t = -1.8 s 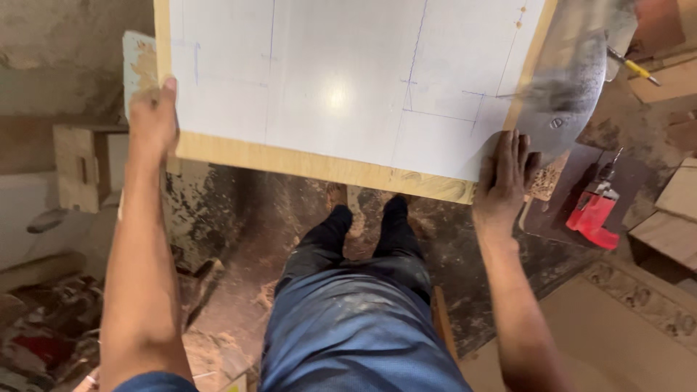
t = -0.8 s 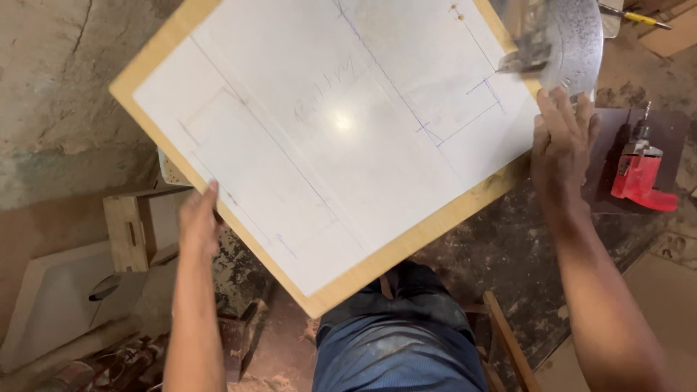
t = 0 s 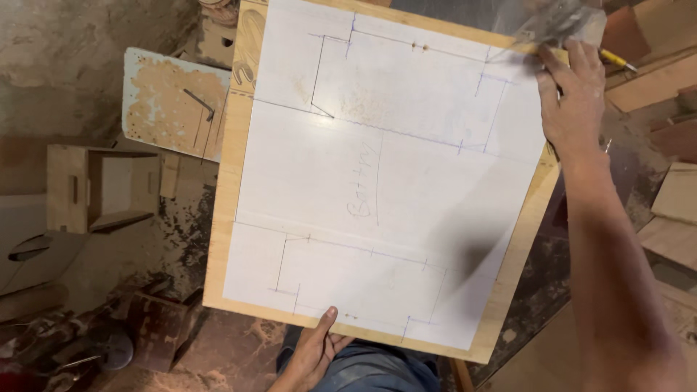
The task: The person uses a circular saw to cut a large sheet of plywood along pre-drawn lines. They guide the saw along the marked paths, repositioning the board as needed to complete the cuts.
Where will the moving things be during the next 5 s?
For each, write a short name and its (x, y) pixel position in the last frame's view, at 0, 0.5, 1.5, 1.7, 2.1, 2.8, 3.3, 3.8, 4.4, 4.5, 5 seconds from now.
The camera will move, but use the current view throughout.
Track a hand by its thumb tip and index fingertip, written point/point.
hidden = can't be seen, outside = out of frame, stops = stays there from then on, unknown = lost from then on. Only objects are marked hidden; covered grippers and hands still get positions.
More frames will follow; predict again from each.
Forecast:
plywood board with white marked template: (379, 174) (380, 176) (382, 176) (378, 172) (358, 162) (333, 61) outside outside outside stops
left hand: (330, 306)/(339, 306) (325, 309)/(330, 311) (330, 308)/(328, 311) (324, 305)/(328, 306) (284, 278)/(294, 286) (170, 125)/(182, 113) (203, 111)/(209, 123) (197, 27)/(193, 46) (194, 20)/(193, 53) (194, 21)/(195, 57) (194, 17)/(195, 48)
right hand: (544, 80)/(544, 58) (546, 84)/(548, 65) (553, 86)/(553, 68) (551, 84)/(554, 70) (548, 98)/(552, 75) (535, 134)/(546, 116) (526, 143)/(544, 121) (509, 146)/(534, 122) stops

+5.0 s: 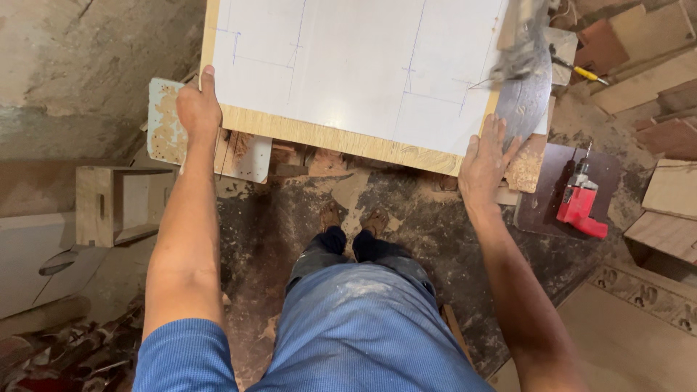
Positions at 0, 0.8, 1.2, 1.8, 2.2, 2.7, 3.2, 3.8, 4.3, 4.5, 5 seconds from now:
plywood board with white marked template: (359, 22) (361, 1) (360, 0) (364, 4) (353, 7) (326, 47) (317, 101) (355, 171) (352, 173) (352, 175) (346, 182)
left hand: (207, 69)/(209, 93) (206, 74)/(208, 98) (206, 67)/(208, 88) (205, 66)/(207, 85) (202, 88)/(200, 99) (230, 194)/(239, 205) (149, 96)/(135, 96) (196, 203)/(198, 223) (215, 233)/(224, 243) (212, 234)/(223, 243) (209, 248)/(221, 256)
right hand: (472, 139)/(490, 117) (470, 135)/(488, 114) (469, 137)/(487, 116) (470, 134)/(489, 114) (474, 131)/(492, 110) (487, 122)/(497, 104) (491, 110)/(492, 97) (448, 242)/(472, 220) (439, 293)/(462, 275) stops

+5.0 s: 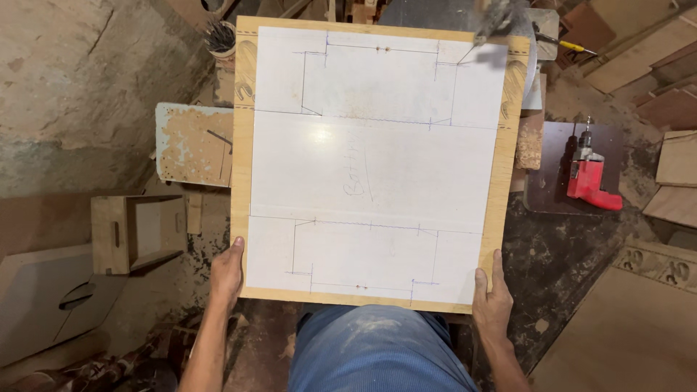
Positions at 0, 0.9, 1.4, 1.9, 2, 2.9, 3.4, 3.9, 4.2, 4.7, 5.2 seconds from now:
plywood board with white marked template: (374, 166) (378, 159) (378, 158) (384, 153) (382, 153) (378, 149) (378, 148) (380, 147) (382, 146) stops
left hand: (239, 240)/(250, 249) (245, 233)/(252, 242) (244, 234)/(250, 242) (247, 223)/(255, 236) (247, 223)/(255, 236) (246, 219)/(254, 232) (248, 220)/(252, 230) (247, 217)/(251, 227) stops
right hand: (480, 272)/(499, 253) (482, 265)/(502, 246) (484, 266)/(503, 246) (483, 263)/(504, 243) (484, 263)/(505, 242) (484, 253)/(504, 234) (486, 254)/(506, 234) (486, 255)/(506, 234) (487, 254)/(507, 234) (489, 251)/(510, 232) (490, 249)/(510, 230)

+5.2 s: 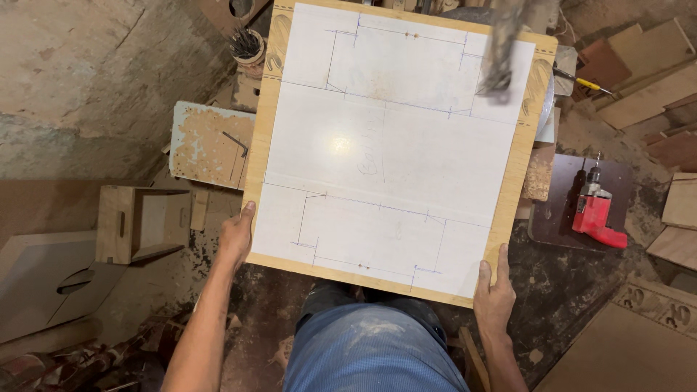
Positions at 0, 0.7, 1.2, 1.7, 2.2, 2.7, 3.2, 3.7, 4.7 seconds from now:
plywood board with white marked template: (390, 149) (393, 146) (392, 145) (394, 145) (409, 153) (451, 191) (494, 190) (496, 189) (490, 192)
left hand: (250, 205)/(253, 219) (251, 201)/(257, 217) (249, 201)/(257, 217) (254, 210)/(259, 223) (299, 254)/(306, 275) (380, 336)/(384, 335) (333, 191)/(324, 179) (336, 209)/(334, 214) (331, 206)/(327, 214)
right hand: (484, 264)/(505, 247) (486, 262)/(508, 244) (485, 261)/(507, 243) (492, 258)/(513, 238) (542, 243)/(575, 226) (435, 346)/(424, 340) (549, 334)/(533, 337) (547, 323)/(534, 332) (543, 328)/(528, 339)

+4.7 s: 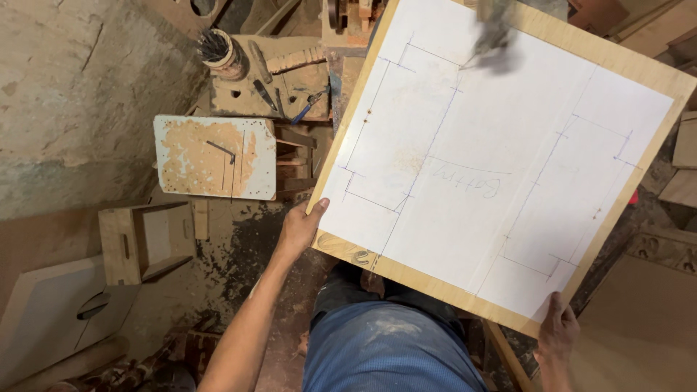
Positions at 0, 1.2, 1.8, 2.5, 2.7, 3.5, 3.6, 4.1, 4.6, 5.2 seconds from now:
plywood board with white marked template: (490, 163) (493, 162) (496, 161) (494, 161) (492, 161) (457, 163) (452, 158) (419, 143) (373, 125) (413, 42)
left hand: (325, 200)/(324, 208) (329, 198)/(326, 208) (330, 198)/(326, 208) (328, 196)/(325, 202) (324, 194)/(318, 198) (420, 321)/(423, 322) (416, 325)/(421, 325) (322, 294)/(330, 293) (208, 222)/(211, 220) (272, 140)/(273, 143)
right hand: (559, 295)/(545, 307) (567, 296)/(554, 298) (567, 297)/(556, 299) (565, 300)/(553, 300) (562, 305)/(549, 306) (493, 325)/(469, 324) (476, 326)/(454, 329) (542, 168)/(536, 170) (545, 21)/outside (528, 144)/(566, 119)

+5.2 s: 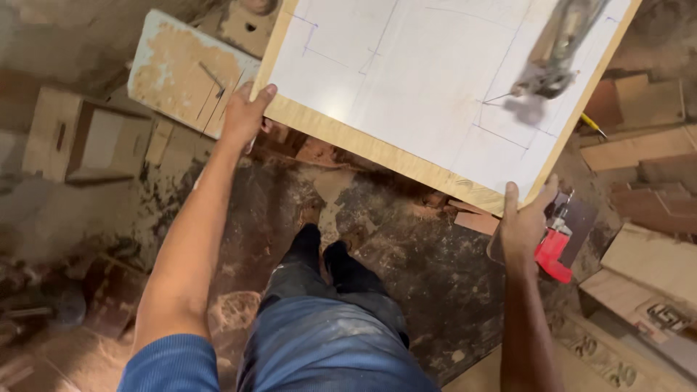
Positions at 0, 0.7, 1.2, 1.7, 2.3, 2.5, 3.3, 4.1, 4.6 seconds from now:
plywood board with white marked template: (446, 49) (437, 62) (437, 59) (436, 59) (436, 60) (436, 57) stops
left hand: (272, 91)/(271, 95) (271, 58)/(263, 63) (269, 61)/(261, 68) (265, 62)/(259, 73) (267, 61)/(259, 72) (268, 59)/(259, 70) (256, 76)/(252, 87) (260, 73)/(255, 86) (257, 79)/(250, 88)
right hand: (512, 187)/(551, 176) (510, 199)/(547, 190) (511, 193)/(545, 185) (513, 195)/(547, 184) (514, 194)/(546, 186) (514, 192)/(545, 181) (519, 192)/(551, 177) stops

